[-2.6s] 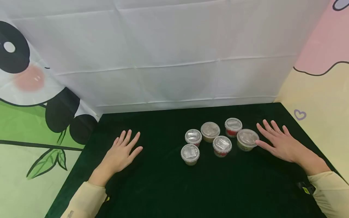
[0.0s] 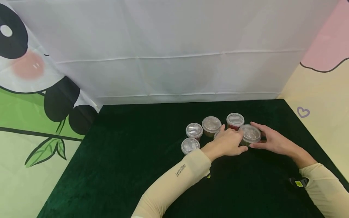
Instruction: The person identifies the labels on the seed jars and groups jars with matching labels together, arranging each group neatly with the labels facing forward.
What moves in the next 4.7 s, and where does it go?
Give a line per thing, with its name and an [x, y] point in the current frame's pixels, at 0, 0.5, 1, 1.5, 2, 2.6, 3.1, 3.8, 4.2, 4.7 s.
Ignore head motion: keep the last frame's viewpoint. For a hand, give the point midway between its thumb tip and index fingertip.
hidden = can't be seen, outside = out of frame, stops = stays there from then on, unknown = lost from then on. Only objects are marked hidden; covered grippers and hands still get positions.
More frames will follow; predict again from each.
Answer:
wide seed jar with pale yellow label: [250, 135] [253, 131] [242, 128] [220, 127] [209, 122] [200, 119] [197, 117] [191, 117] [186, 115] [174, 116]
left hand: [240, 139] [242, 134] [230, 129] [209, 129] [198, 121] [191, 117] [187, 117] [181, 116] [176, 114] [165, 114]
right hand: [245, 133] [248, 128] [237, 124] [217, 124] [206, 118] [200, 112] [199, 110] [195, 110] [189, 108] [176, 110]

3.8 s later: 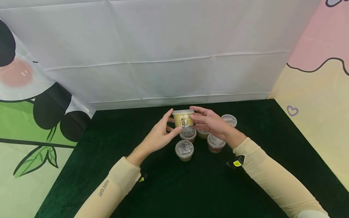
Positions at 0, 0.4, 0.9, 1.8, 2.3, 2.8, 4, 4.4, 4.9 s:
wide seed jar with pale yellow label: [183, 119] [178, 117] [167, 118] [147, 122] [144, 121] [143, 123] stops
left hand: [173, 118] [168, 117] [157, 117] [138, 121] [134, 121] [134, 122] [135, 123] [141, 121] [165, 134]
right hand: [186, 112] [181, 110] [169, 113] [149, 118] [146, 119] [145, 120] [143, 125] [152, 125] [176, 130]

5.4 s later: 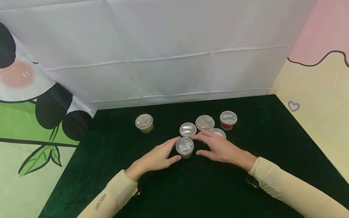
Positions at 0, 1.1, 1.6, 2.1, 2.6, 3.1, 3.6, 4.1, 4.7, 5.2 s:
seed jar with orange-yellow label: [185, 147] [184, 148] [183, 139] [182, 134] [182, 133] [181, 133] [180, 132] [180, 132] [177, 130] [171, 125]
left hand: [175, 146] [176, 145] [175, 136] [174, 130] [173, 128] [173, 126] [171, 125] [171, 125] [167, 123] [162, 119]
right hand: [189, 146] [184, 147] [184, 131] [185, 125] [185, 124] [184, 124] [183, 124] [183, 125] [179, 123] [173, 117]

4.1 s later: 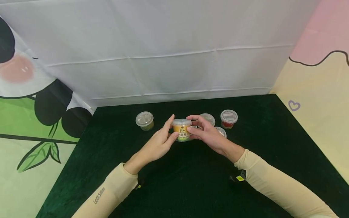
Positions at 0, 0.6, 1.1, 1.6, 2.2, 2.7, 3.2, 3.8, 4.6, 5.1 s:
seed jar with orange-yellow label: [182, 130] [178, 127] [173, 122] [166, 120] [164, 120] stops
left hand: [172, 123] [168, 121] [163, 117] [158, 118] [157, 119] [157, 120] [156, 120] [155, 118] [155, 119] [161, 122]
right hand: [183, 123] [180, 121] [174, 116] [167, 114] [164, 113] [161, 114] [161, 115] [160, 114] [162, 111] [172, 108]

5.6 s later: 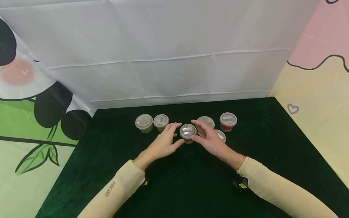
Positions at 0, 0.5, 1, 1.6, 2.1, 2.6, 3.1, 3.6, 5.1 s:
seed jar with red label: [188, 133] [188, 133] [188, 130] [188, 131] [187, 131] [184, 128] [186, 121] [187, 120] [189, 119]
left hand: [178, 131] [181, 134] [181, 136] [181, 137] [180, 136] [177, 129] [178, 123] [179, 120] [178, 119]
right hand: [187, 128] [190, 136] [190, 137] [190, 138] [189, 138] [190, 134] [191, 124] [191, 118] [191, 118]

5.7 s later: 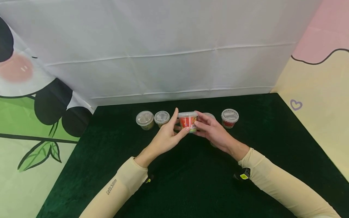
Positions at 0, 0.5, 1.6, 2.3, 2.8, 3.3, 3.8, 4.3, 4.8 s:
seed jar with red label: [188, 122] [187, 121] [182, 122] [182, 120] [181, 121] [180, 121] [175, 124] [169, 127] [160, 131]
left hand: [179, 117] [176, 116] [172, 117] [171, 115] [171, 116] [169, 117] [165, 119] [160, 123] [151, 129]
right hand: [191, 116] [189, 115] [184, 118] [185, 117] [184, 118] [183, 119] [179, 121] [173, 123] [164, 127]

